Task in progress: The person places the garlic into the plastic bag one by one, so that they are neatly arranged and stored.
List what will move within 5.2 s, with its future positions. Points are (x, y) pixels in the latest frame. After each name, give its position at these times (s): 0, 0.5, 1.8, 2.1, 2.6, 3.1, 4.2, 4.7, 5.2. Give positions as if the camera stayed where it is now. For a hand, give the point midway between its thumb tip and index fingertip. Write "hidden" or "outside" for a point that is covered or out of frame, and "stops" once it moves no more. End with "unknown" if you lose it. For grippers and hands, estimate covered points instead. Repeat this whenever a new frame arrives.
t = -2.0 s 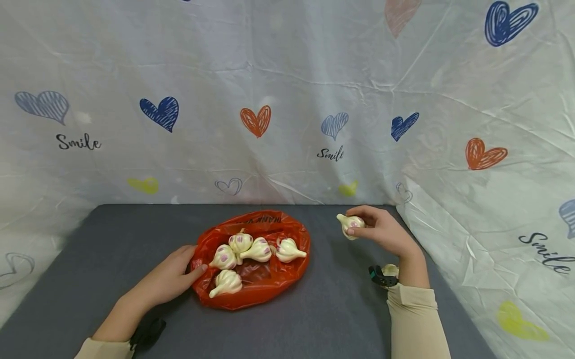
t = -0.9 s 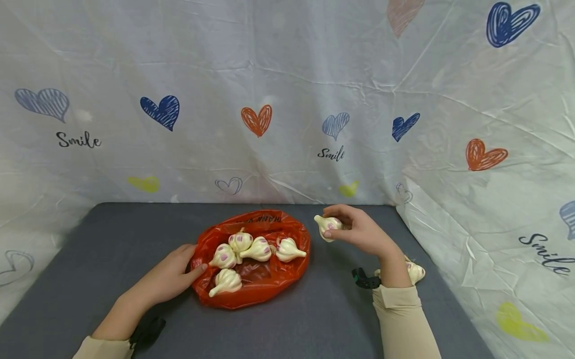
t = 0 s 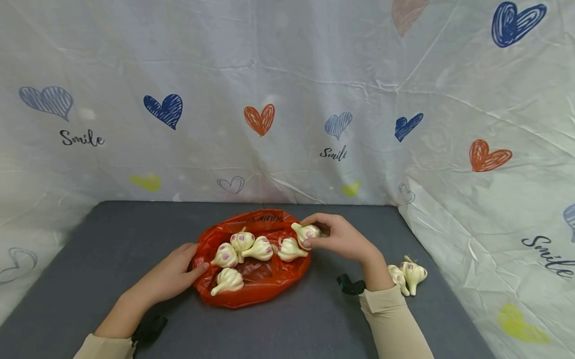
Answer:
white garlic bulb with purple streaks: (307, 235) (296, 238) (263, 260) (256, 262) (253, 269) stops
right hand: (300, 236) (287, 240) (253, 264) (247, 266) (242, 273) (240, 278) (241, 276) (247, 265) (260, 248)

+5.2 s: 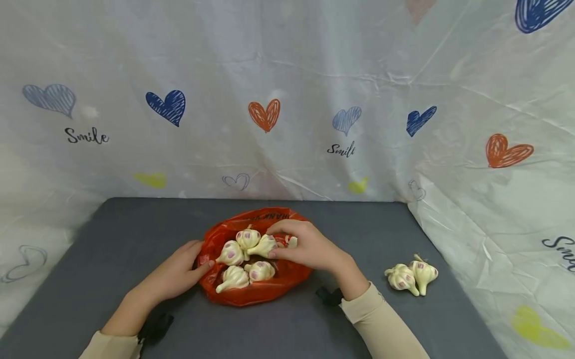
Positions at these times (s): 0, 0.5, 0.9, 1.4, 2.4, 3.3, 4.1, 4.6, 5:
white garlic bulb with purple streaks: (401, 277) (401, 277) (401, 277) (401, 277) (401, 277) (400, 278) (400, 278) (392, 269) (381, 264)
right hand: (266, 247) (297, 239) (320, 241) (344, 244) (383, 262) (390, 274) (391, 273) (383, 265) (370, 260)

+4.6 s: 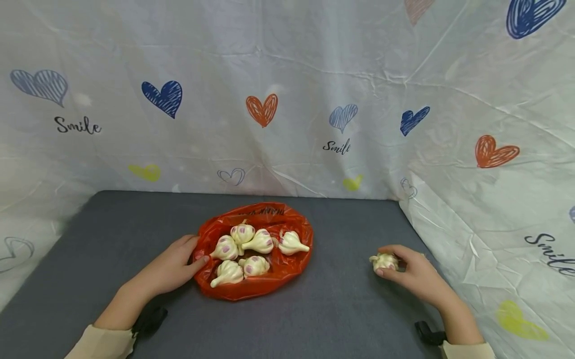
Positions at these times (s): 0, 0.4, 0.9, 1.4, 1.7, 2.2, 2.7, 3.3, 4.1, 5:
white garlic bulb with purple streaks: (385, 263) (374, 258) (360, 252) (345, 248) (333, 248) (314, 248) (295, 251) (280, 260) (272, 264) (272, 264)
right hand: (375, 261) (363, 255) (349, 252) (334, 249) (322, 250) (303, 250) (284, 253) (267, 263) (259, 267) (260, 267)

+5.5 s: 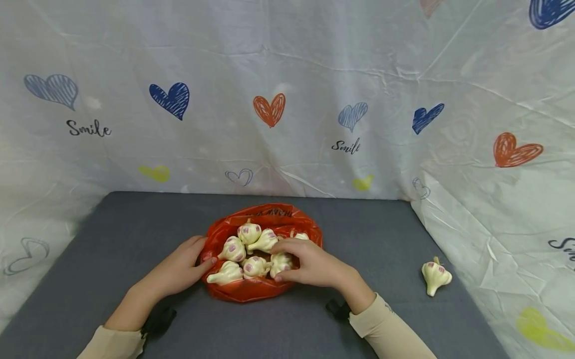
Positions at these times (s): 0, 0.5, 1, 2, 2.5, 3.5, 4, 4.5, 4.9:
right hand: (270, 266) (275, 263) (281, 254) (310, 245) (331, 245) (383, 248) (409, 254) (424, 266) (426, 270)

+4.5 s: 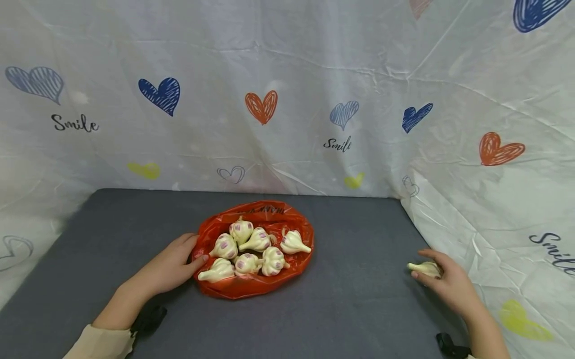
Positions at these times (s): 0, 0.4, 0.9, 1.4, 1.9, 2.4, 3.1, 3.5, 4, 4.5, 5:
white garlic bulb with long stem: (429, 270) (428, 275) (428, 275) (417, 268) (402, 260) (382, 254) (356, 243) (344, 239) (326, 239) (303, 243) (294, 244)
right hand: (413, 262) (414, 266) (413, 265) (404, 261) (389, 252) (369, 249) (343, 242) (332, 239) (313, 241) (293, 247) (284, 247)

